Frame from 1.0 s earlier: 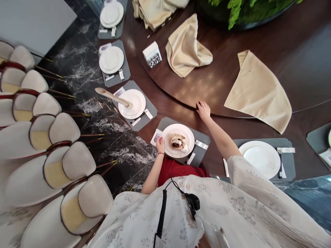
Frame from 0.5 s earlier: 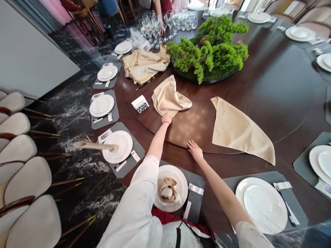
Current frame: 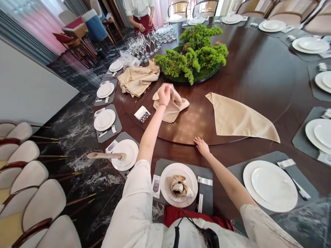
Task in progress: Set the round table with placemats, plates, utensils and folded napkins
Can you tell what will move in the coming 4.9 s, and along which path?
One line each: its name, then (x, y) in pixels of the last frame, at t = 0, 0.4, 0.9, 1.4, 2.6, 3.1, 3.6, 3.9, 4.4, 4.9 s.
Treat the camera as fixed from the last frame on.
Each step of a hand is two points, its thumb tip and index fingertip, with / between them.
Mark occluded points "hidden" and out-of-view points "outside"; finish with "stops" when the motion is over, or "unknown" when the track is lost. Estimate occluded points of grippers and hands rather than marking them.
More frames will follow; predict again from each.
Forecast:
beige cloth napkin: (170, 102) (257, 137) hidden hidden outside (321, 123) (246, 77) (276, 102) (224, 118) (228, 118)
right hand: (198, 145)/(193, 141) (264, 161)/(303, 139) unknown

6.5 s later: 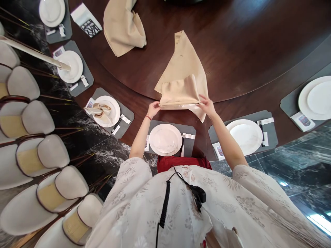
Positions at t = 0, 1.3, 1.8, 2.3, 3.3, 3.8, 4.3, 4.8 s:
beige cloth napkin: (179, 94) (183, 112) (201, 137) (187, 121) (183, 117) (181, 118) (191, 116) (170, 133)
left hand: (164, 108)/(161, 105) (173, 105)/(178, 103) (194, 134)/(196, 127) (182, 117)/(183, 114) (179, 113)/(181, 111) (183, 115)/(183, 116) (182, 112)/(182, 109) (170, 131)/(167, 127)
right hand: (194, 104)/(198, 104) (192, 122)/(193, 118) (202, 125)/(197, 123) (188, 108)/(187, 110) (184, 125)/(181, 125) (183, 126)/(177, 124) (189, 115)/(189, 115) (172, 125)/(171, 124)

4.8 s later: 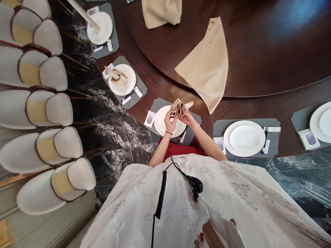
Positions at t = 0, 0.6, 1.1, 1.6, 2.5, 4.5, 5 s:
beige cloth napkin: (179, 108) (170, 124) stops
beige cloth napkin: (162, 12) (162, 12) (162, 12) (162, 12) (162, 12) hidden outside
triangular beige cloth napkin: (207, 66) (207, 66) (249, 57) (308, 43) stops
left hand: (177, 114)/(174, 111) (171, 126)/(169, 123) (163, 131)/(156, 125) (172, 88)/(173, 81) (188, 96)/(193, 93) outside (249, 202)/(239, 187)
right hand: (179, 111)/(179, 109) (182, 124)/(182, 123) unknown

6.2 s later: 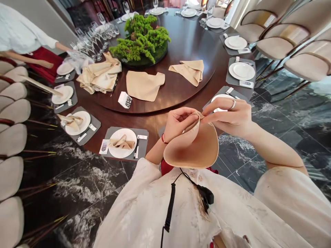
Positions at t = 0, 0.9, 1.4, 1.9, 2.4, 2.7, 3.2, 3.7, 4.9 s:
beige cloth napkin: (192, 145) (135, 88) (123, 46) (134, 72) (144, 51) (147, 90) (153, 101) (154, 104) (155, 114)
right hand: (203, 117)/(200, 125) (133, 70)/(142, 72) (123, 50)/(124, 13) (124, 41)/(126, 36) unknown

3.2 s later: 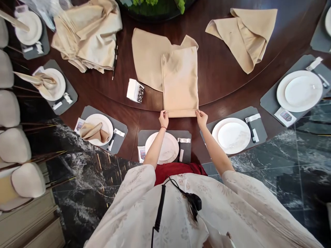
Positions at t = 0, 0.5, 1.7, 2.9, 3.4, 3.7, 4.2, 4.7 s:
beige cloth napkin: (180, 83) (180, 86) (181, 100) (176, 108) (180, 117) (197, 132) (188, 126) (182, 123)
left hand: (167, 113)/(167, 112) (169, 115)/(166, 114) (169, 114)/(166, 114) (161, 110)/(159, 109) (168, 113)/(173, 109) (188, 131)/(191, 128) (184, 123)/(183, 120) (179, 121)/(176, 120)
right hand: (196, 111)/(197, 116) (193, 112)/(196, 112) (195, 110)/(196, 111) (191, 108)/(189, 109) (190, 126)/(190, 122) unknown

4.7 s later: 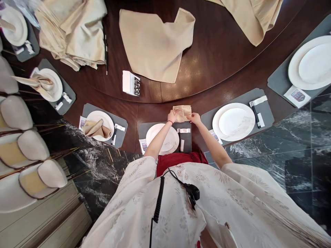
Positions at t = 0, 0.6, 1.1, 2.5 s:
beige cloth napkin: (182, 113) (179, 113) (181, 113) (166, 135)
left hand: (178, 112)/(175, 110) (179, 109)/(180, 109) (185, 109)/(186, 108) (167, 139)/(165, 139)
right hand: (185, 116)/(189, 116) (183, 119)/(179, 120) (187, 118)/(185, 116) (173, 138)/(171, 138)

